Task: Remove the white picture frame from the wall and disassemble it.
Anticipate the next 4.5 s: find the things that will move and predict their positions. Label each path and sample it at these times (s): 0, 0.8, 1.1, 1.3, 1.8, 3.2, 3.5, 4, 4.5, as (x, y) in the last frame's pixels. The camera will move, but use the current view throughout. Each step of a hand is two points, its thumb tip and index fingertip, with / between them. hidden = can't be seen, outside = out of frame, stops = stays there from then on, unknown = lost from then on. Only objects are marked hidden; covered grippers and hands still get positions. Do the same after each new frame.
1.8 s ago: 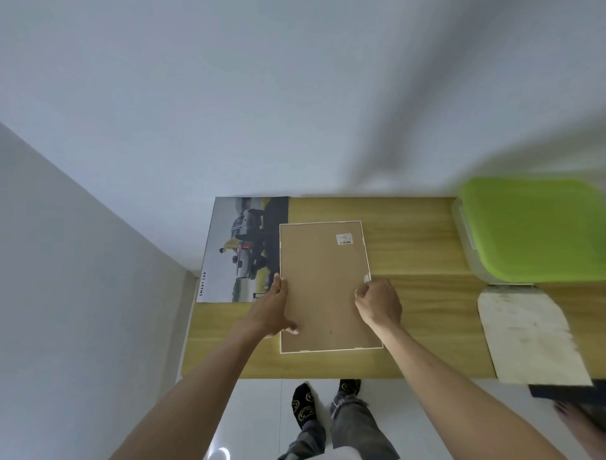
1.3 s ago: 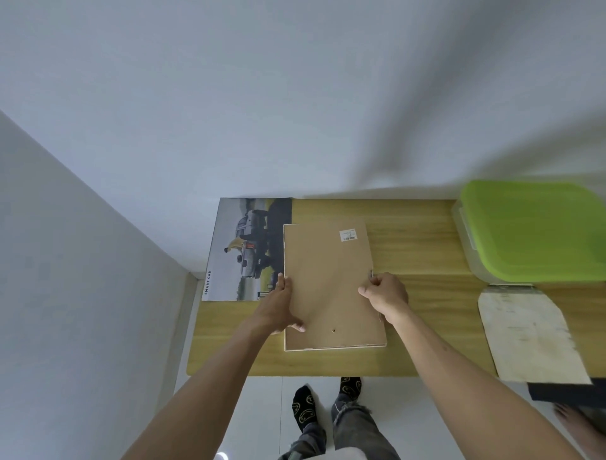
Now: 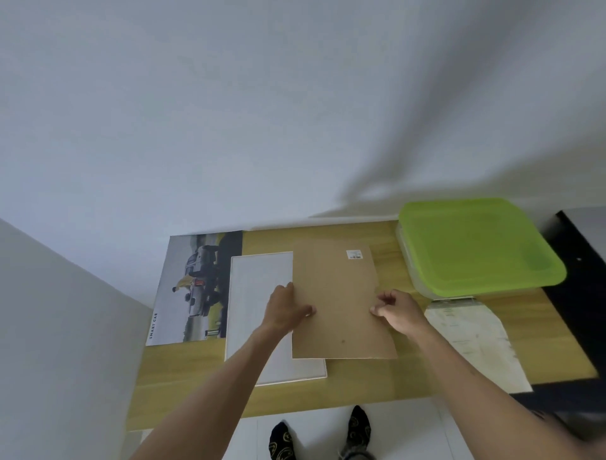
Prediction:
brown backing board: (339, 300) (375, 289) (371, 286) stops
white paper sheet: (263, 308) (263, 308) (263, 308) (263, 308) (275, 315) (297, 296) (308, 306) (327, 336) (405, 331)
left hand: (315, 309)/(301, 296) (360, 328)/(343, 308) (330, 304)/(315, 279) (284, 316)/(263, 291) (247, 345)/(232, 335) (245, 314)/(243, 312) (254, 317)/(257, 307) (294, 328)/(300, 318) (385, 339)/(376, 325)
right hand: (371, 311)/(375, 299) (397, 310)/(401, 295) (367, 312)/(365, 292) (331, 317)/(329, 297) (296, 340)/(320, 315) (321, 320)/(320, 309) (335, 325)/(338, 314) (369, 302)/(370, 293) (487, 321)/(481, 323)

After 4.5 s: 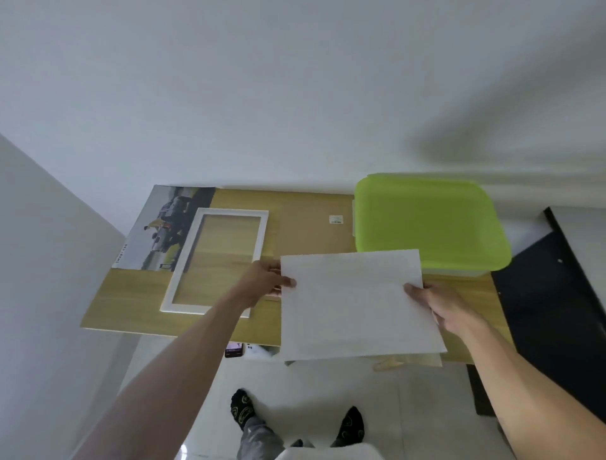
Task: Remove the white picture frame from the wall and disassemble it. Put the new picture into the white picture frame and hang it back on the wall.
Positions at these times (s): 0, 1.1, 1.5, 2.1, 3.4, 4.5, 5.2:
white paper sheet: (357, 304) (417, 319) (417, 318) (419, 311) stops
picture of man with silver truck: (163, 228) (163, 228) (163, 228) (163, 228) (162, 223) (120, 203) (212, 236)
left hand: (295, 287)/(294, 276) (386, 331)/(377, 299) (387, 324)/(378, 296) (245, 262)/(240, 248) (117, 253)/(107, 241) (78, 234)/(75, 218) (164, 231)/(173, 234)
right hand: (403, 290)/(402, 293) (450, 325)/(450, 305) (448, 321)/(448, 303) (299, 271)/(302, 260) (156, 263)/(160, 245) (96, 209)/(111, 204) (223, 217)/(215, 201)

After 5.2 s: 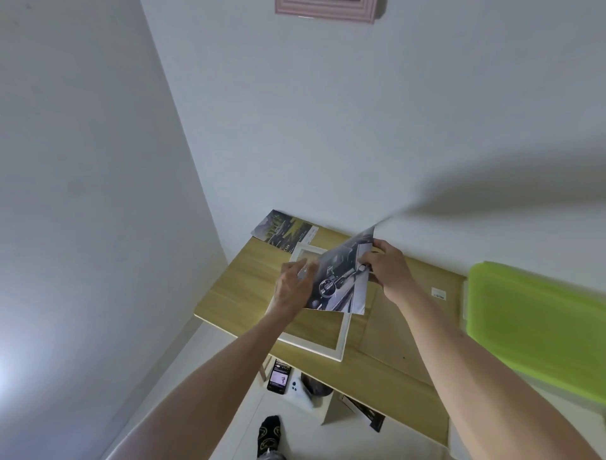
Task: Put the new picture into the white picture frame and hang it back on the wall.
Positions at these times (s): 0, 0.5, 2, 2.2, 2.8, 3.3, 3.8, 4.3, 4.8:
brown backing board: (412, 327) (412, 327) (412, 327) (412, 327) (412, 327) (412, 327) (411, 319) (411, 321) (362, 296)
picture of man with silver truck: (339, 275) (325, 292) (312, 293) (313, 292) (320, 291) (323, 286) stops
left hand: (318, 260)/(310, 262) (290, 286)/(289, 281) (281, 290)/(285, 281) (282, 291)/(286, 281) (280, 285)/(294, 277) (359, 293)/(360, 286) (383, 317)/(377, 301) (377, 316)/(382, 297) (332, 295)/(341, 273)
right hand: (365, 263)/(359, 246) (357, 295)/(359, 286) (337, 308)/(349, 293) (337, 308)/(349, 293) (343, 309)/(356, 294) (417, 323)/(431, 316) (432, 341)/(444, 332) (426, 333)/(442, 343) (380, 324)/(399, 314)

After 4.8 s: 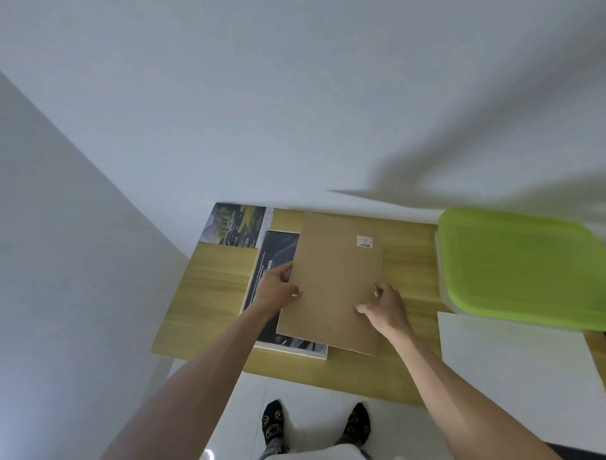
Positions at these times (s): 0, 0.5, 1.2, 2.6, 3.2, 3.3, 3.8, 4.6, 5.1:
brown backing board: (332, 282) (292, 279) (289, 292) stops
left hand: (297, 294)/(303, 266) (245, 303)/(249, 264) (244, 315)/(249, 298) (250, 317)/(267, 258) (269, 311)/(280, 245) (269, 310)/(281, 247) (279, 295)/(288, 237) (269, 343)/(284, 271) (262, 364)/(283, 291)
right hand: (356, 309)/(375, 289) (312, 306)/(333, 288) (310, 318)/(330, 301) (306, 319)/(321, 265) (307, 319)/(302, 249) (306, 319)/(301, 248) (299, 298)/(309, 241) (301, 299)/(311, 240) (293, 306)/(297, 255)

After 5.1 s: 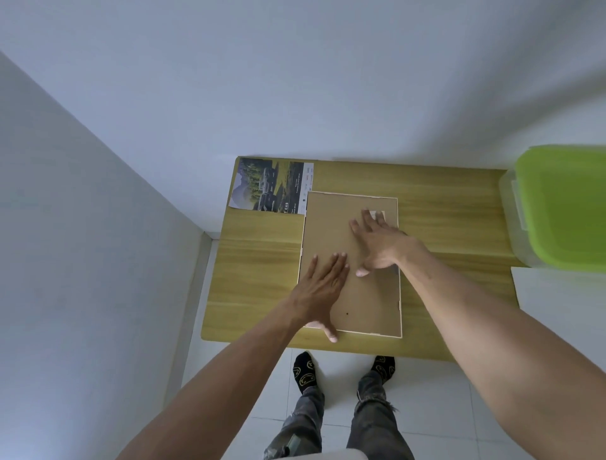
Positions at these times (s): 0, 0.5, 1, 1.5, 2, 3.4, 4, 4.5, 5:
large white picture frame: (350, 262) (350, 262) (350, 262) (351, 263) (377, 242) outside hidden outside outside
brown backing board: (350, 262) (349, 262) (349, 263) (351, 263) (377, 243) hidden hidden hidden hidden
left hand: (336, 341)/(346, 260) (349, 270)/(337, 211) (342, 259)/(327, 195) (329, 251)/(309, 234) (336, 235)/(322, 218) outside unknown
right hand: (359, 275)/(353, 217) (359, 278)/(361, 208) (358, 276)/(358, 209) (375, 261)/(396, 241) (420, 241)/(420, 235) unknown

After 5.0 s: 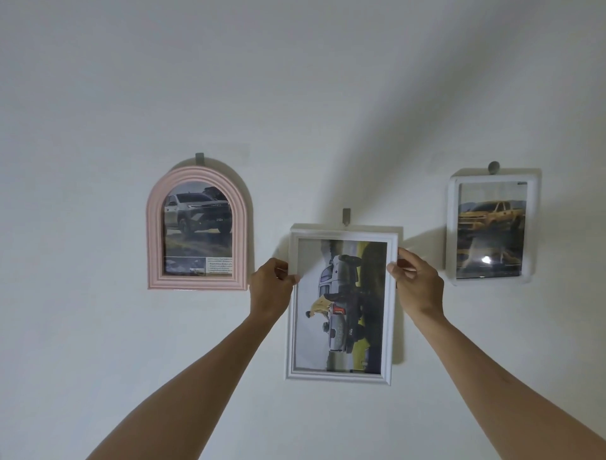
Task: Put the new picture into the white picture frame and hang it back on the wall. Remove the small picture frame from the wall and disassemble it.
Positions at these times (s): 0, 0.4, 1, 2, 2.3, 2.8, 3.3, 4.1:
large white picture frame: (341, 305) (344, 296) (340, 292) (345, 293) stops
picture of man with silver truck: (341, 305) (344, 296) (340, 291) (345, 293) (344, 293) (346, 287) stops
left hand: (296, 277)/(288, 270) (297, 266)/(292, 259) (293, 264)/(285, 258) (289, 261)/(288, 249) (290, 255)/(282, 245) (332, 237)/(317, 218) (469, 222)/(444, 202) (455, 231)/(443, 220)
right hand: (392, 264)/(395, 253) (396, 256)/(401, 241) (389, 254)/(394, 241) (395, 264)/(401, 253) (391, 263)/(402, 249) (430, 236)/(444, 220) (532, 220)/(554, 199) (534, 232)/(539, 215)

